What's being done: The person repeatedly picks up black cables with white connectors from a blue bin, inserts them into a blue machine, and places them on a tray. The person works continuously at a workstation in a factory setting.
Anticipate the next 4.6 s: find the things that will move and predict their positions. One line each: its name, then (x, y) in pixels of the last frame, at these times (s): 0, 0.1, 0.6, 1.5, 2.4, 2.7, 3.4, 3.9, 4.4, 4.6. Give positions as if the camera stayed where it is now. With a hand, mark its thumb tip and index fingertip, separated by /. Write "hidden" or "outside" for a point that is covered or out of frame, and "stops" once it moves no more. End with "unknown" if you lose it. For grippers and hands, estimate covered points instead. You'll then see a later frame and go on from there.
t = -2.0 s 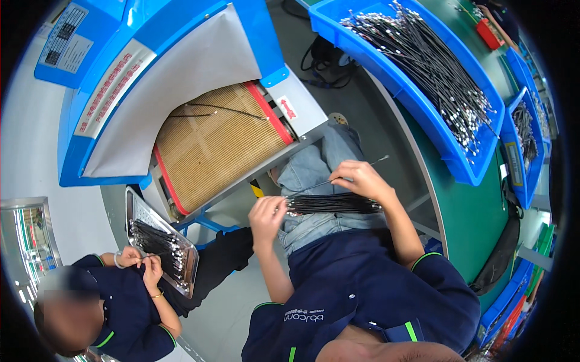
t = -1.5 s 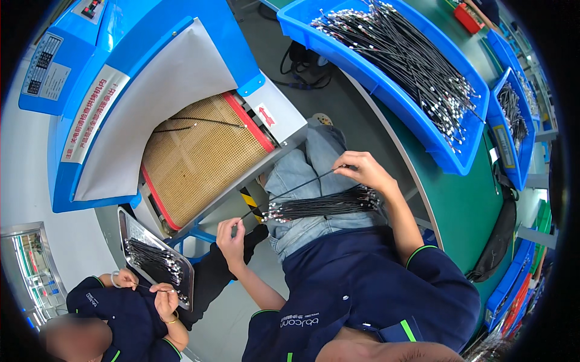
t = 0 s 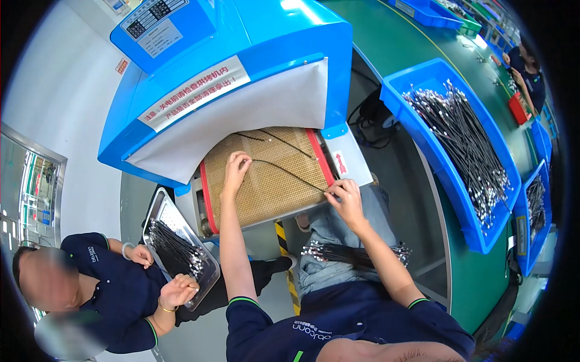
black cable with white connectors: (285, 171) (285, 167) (302, 159) stops
left hand: (251, 161)/(249, 159) (251, 160)/(249, 158) (238, 159)/(235, 153) (321, 247)/(322, 241) (324, 252)/(323, 247) (324, 255)/(321, 251) (329, 251)/(327, 248) (332, 251)/(329, 246) stops
right hand: (328, 196)/(330, 192) (328, 193)/(329, 189) (352, 233)/(351, 226) (363, 248)/(363, 245) (345, 258)/(341, 250) (338, 255)/(336, 249) (344, 251)/(344, 247) stops

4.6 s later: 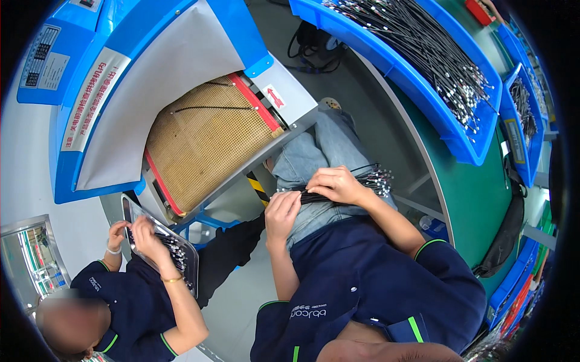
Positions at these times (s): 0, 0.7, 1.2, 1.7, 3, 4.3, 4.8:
black cable with white connectors: (328, 179) (325, 175) (316, 174) (308, 186) (309, 191) (218, 136) (211, 125)
left hand: (298, 197)/(297, 193) (269, 205)/(267, 202) (246, 214)/(244, 211) (242, 217)/(240, 215) (238, 218)/(236, 216) (192, 142)/(190, 141) (186, 133)/(183, 130)
right hand: (312, 191)/(311, 188) (328, 176)/(329, 172) (344, 164)/(344, 159) (345, 172)/(345, 167) (346, 177)/(346, 173) (282, 146)/(283, 140) (268, 139)/(270, 132)

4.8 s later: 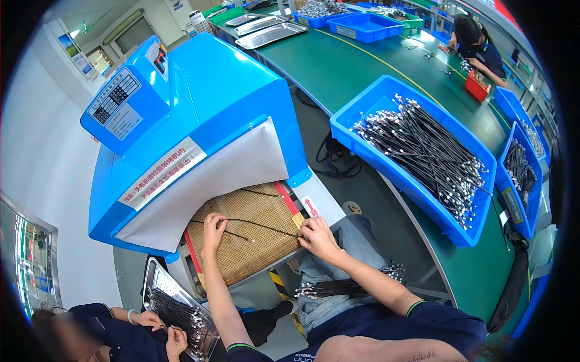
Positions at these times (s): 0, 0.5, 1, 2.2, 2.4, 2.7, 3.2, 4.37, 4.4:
black cable with white connectors: hidden hidden hidden (355, 277) (353, 277) (344, 279) (337, 277) (337, 270) (340, 271)
left hand: (226, 221)/(223, 218) (281, 261)/(281, 254) (317, 290)/(315, 280) (332, 288)/(330, 284) (332, 291)/(333, 288) (317, 293)/(318, 290) (290, 297)/(290, 293) stops
right hand: (300, 240)/(303, 234) (343, 282)/(343, 276) (348, 282)/(349, 277) (340, 286)/(338, 281) (340, 289)/(336, 285) (347, 285)/(340, 279) (372, 260)/(371, 255) stops

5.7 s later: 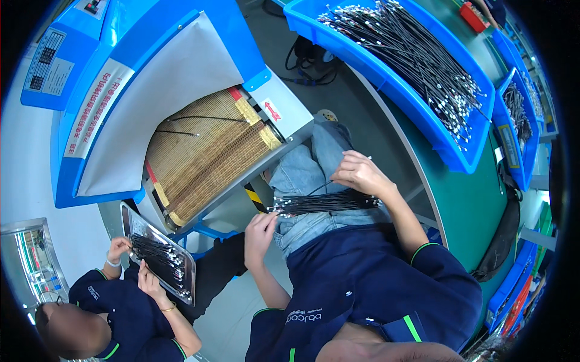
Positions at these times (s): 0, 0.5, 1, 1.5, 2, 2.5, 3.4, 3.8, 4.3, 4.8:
black cable with white connectors: (317, 189) (330, 184) (329, 189) (323, 190) (309, 191) (294, 187) (292, 195) (291, 193) (238, 153) (218, 138)
left hand: (276, 218)/(276, 213) (300, 210)/(296, 205) (297, 208)/(296, 202) (296, 207)/(294, 204) (260, 215)/(258, 213) (241, 224)/(238, 222) (236, 228)/(233, 227) (235, 226)/(233, 225) (194, 167)/(193, 165) (185, 144)/(180, 139)
right hand: (338, 184)/(335, 179) (312, 204)/(310, 199) (310, 205)/(307, 200) (310, 202)/(308, 197) (333, 185)/(332, 180) (338, 173)/(335, 167) (337, 179)/(336, 175) (335, 179)/(336, 175) (293, 156)/(297, 150) (276, 155)/(275, 145)

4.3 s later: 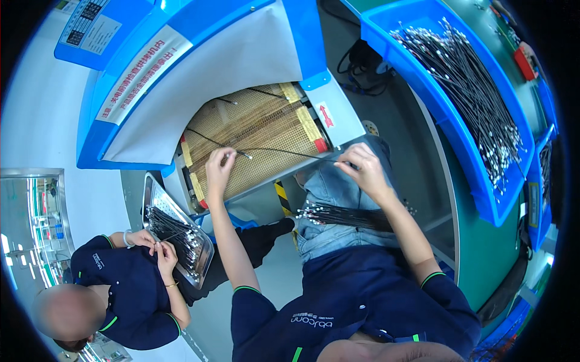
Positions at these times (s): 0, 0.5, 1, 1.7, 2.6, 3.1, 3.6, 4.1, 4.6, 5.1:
black cable with white connectors: (285, 151) (265, 130) (270, 116) stops
black cable with white connectors: hidden hidden hidden hidden (365, 208) (368, 207) (366, 208) (352, 207) (338, 201) (339, 203)
left hand: (233, 154)/(232, 151) (227, 128)/(223, 122) (295, 195)/(293, 187) (316, 213)/(316, 203) (330, 219)/(329, 213) (330, 218)/(330, 215) (324, 216)/(323, 214) (309, 217)/(308, 215) (278, 220)/(276, 218) (272, 221)/(270, 219)
right hand: (338, 165)/(343, 161) (320, 161)/(322, 151) (361, 216)/(364, 209) (365, 212)/(365, 208) (340, 218)/(340, 213) (340, 220)/(341, 213) (341, 217)/(339, 212) (349, 213)/(345, 206) (380, 198)/(380, 192) (383, 200)/(382, 195)

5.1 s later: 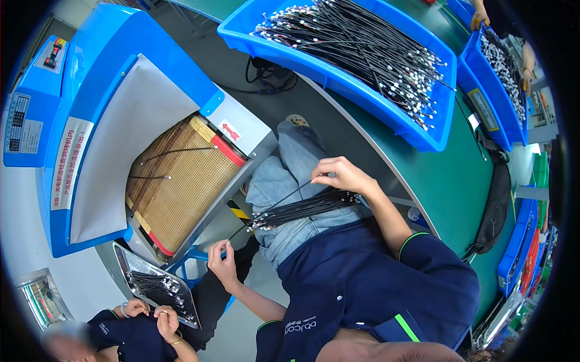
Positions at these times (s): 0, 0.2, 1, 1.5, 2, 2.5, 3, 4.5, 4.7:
black cable with white connectors: (276, 203) (278, 202) (226, 194) (188, 175) (202, 165) hidden hidden (179, 165) (179, 165)
left hand: (228, 244)/(224, 243) (226, 240)/(223, 239) (184, 212)/(182, 211) (156, 192)/(156, 191) (195, 197)/(189, 188) (270, 210)/(268, 200) (285, 211)/(284, 204) (238, 219)/(239, 218) (246, 213)/(247, 213)
right hand: (315, 183)/(313, 179) (319, 185)/(318, 182) (272, 184)/(274, 179) (225, 173)/(227, 167) (231, 173)/(231, 164) (285, 219)/(282, 203) (287, 210)/(288, 203) (316, 178)/(316, 172) (304, 185)/(304, 180)

